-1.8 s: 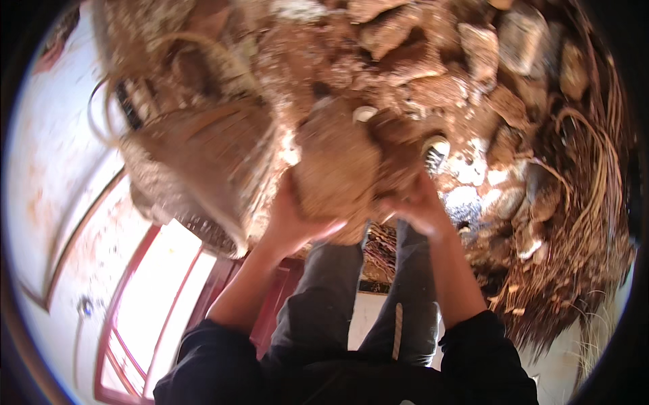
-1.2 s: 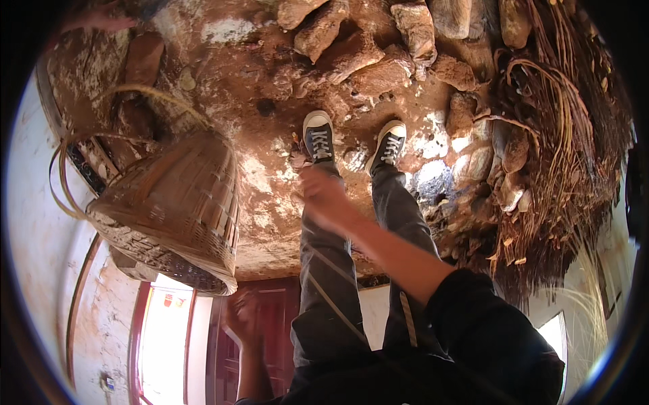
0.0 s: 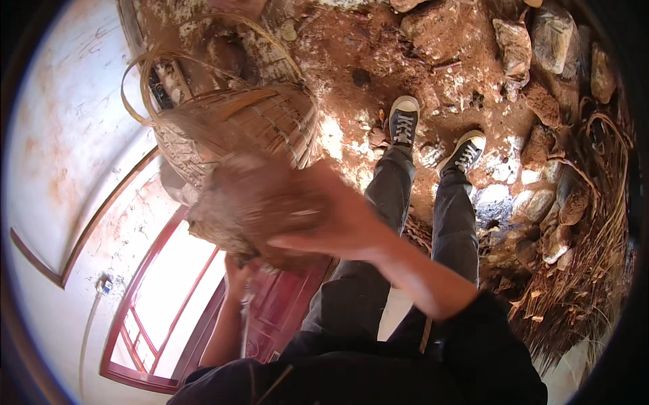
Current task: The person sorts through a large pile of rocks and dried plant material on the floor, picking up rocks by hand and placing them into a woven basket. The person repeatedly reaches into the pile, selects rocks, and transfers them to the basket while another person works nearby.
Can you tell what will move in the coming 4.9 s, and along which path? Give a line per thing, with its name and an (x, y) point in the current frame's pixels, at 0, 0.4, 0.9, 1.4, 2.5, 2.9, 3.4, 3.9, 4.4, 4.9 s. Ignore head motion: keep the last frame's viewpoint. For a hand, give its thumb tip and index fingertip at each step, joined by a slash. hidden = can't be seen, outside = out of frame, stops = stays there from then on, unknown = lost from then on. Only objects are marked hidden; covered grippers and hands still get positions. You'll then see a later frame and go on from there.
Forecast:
oblong brown rock: (406, 4) (406, 4) outside (439, 54) hidden hidden hidden hidden hidden hidden
mottled brown and white rock: (513, 51) (513, 51) (514, 43) (499, 80) hidden hidden hidden hidden hidden hidden
oblong dusty rock: hidden hidden hidden hidden outside (425, 9) (212, 219) hidden hidden hidden
rough reddish-brown rock: (542, 104) (542, 104) (542, 104) (542, 104) (542, 104) (535, 90) (265, 177) hidden hidden hidden
small grey rock: hidden hidden hidden hidden outside outside outside outside outside (438, 41)
large grey blocky rock: (553, 38) (553, 38) (553, 38) (553, 38) (553, 38) (553, 38) (553, 38) (553, 38) (558, 34) (544, 105)
left hand: (261, 260)/(251, 238) (301, 202)/(261, 176) (434, 31)/(405, 9) (443, 88)/(421, 78) (420, 27)/outside (427, 14)/(400, 6) (236, 241)/(218, 222) (314, 202)/(288, 177) outside (449, 58)/(427, 38)
right hand: (284, 243)/(288, 184) (380, 137)/(399, 109) (496, 56)/(532, 55) (478, 106)/(499, 97) (534, 131)/(557, 106) (538, 113)/(546, 81) (284, 237)/(273, 163) (447, 82)/(483, 77) (538, 42)/(552, 51) (514, 119)/(516, 118)

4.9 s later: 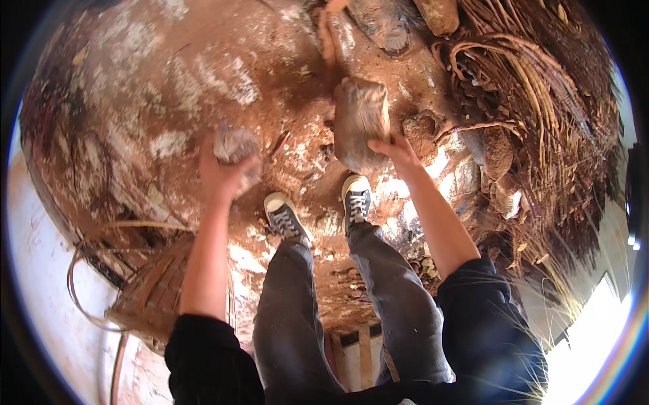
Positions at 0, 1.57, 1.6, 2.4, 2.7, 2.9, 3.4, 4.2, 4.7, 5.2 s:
lumpy brown rock: (420, 135) (418, 130) (417, 131) (195, 393) (142, 349) hidden hidden hidden hidden hidden
dark grey rock: hidden hidden hidden hidden hidden hidden hidden hidden outside (367, 7)
left hand: (257, 155)/(234, 147) (220, 333)/(216, 326) (219, 329)/(215, 321) (204, 382)/(191, 371) (156, 351)/(154, 352) (149, 335)/(143, 334) (251, 340)/(257, 334) (437, 252)/(426, 244) (385, 175)/(375, 167) (383, 179)/(373, 177)
right hand: (367, 145)/(375, 137) (409, 155)/(437, 144) (408, 152)/(436, 140) (253, 399)/(233, 362) (287, 346)/(287, 317) (316, 300)/(323, 283) (404, 241)/(404, 246) (394, 78)/(405, 57) (357, 0)/outside (369, 25)/(364, 19)

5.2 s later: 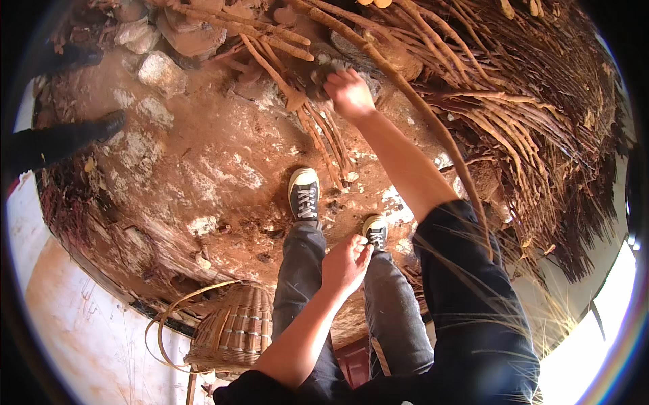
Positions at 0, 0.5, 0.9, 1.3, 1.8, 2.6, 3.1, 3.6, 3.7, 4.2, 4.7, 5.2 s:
dark grey rock: (328, 79) (391, 185) (377, 350) outside hidden hidden hidden hidden hidden hidden hidden hidden
bunch of dried reddish stalks: hidden hidden hidden hidden hidden (507, 135) (507, 135) (511, 190) (530, 216) (491, 364) outside outside
pale oblong rock: hidden hidden hidden hidden hidden hidden hidden hidden hidden (491, 404) outside (491, 356)
left hand: (370, 246)/(364, 243) (353, 228)/(385, 233) (353, 341)/(373, 324) outside/(294, 398) (291, 366)/(299, 361) (420, 320)/(404, 308) (385, 113)/(369, 73) (477, 219)/(474, 211) (506, 261)/(504, 259) (508, 400)/(508, 380) outside (508, 351)/(521, 337)
right hand: (335, 97)/(329, 93) (408, 196)/(403, 198) (407, 366)/(393, 370) outside (427, 324)/(426, 310) (450, 287)/(445, 291) (440, 315)/(433, 320) (374, 349)/(367, 346) (392, 343)/(391, 335) (487, 395)/(480, 396) outside outside

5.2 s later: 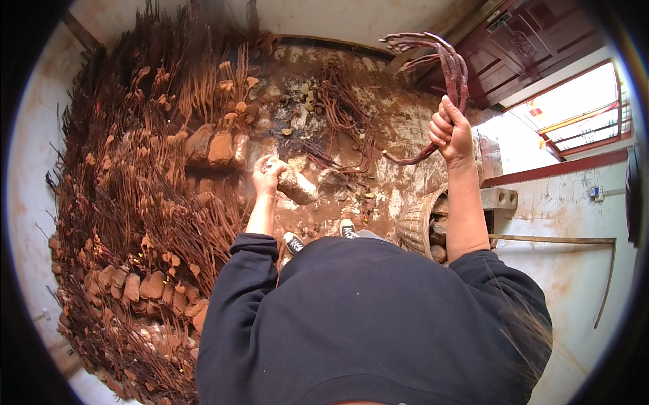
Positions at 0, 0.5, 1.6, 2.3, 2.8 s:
bunch of dried reddish stalks: (453, 81) (398, 115) (352, 165) stops
pale oblong rock: (293, 183) (290, 205) (448, 218) hidden hidden
left hand: (283, 166)/(271, 155) (279, 189)/(267, 179) (378, 158)/(372, 167) (325, 196)/(321, 196) (322, 187)/(319, 179)
right hand: (447, 98)/(452, 120) (397, 120)/(402, 130) (457, 209)/(453, 217) (349, 199)/(353, 200) (341, 196)/(341, 198)

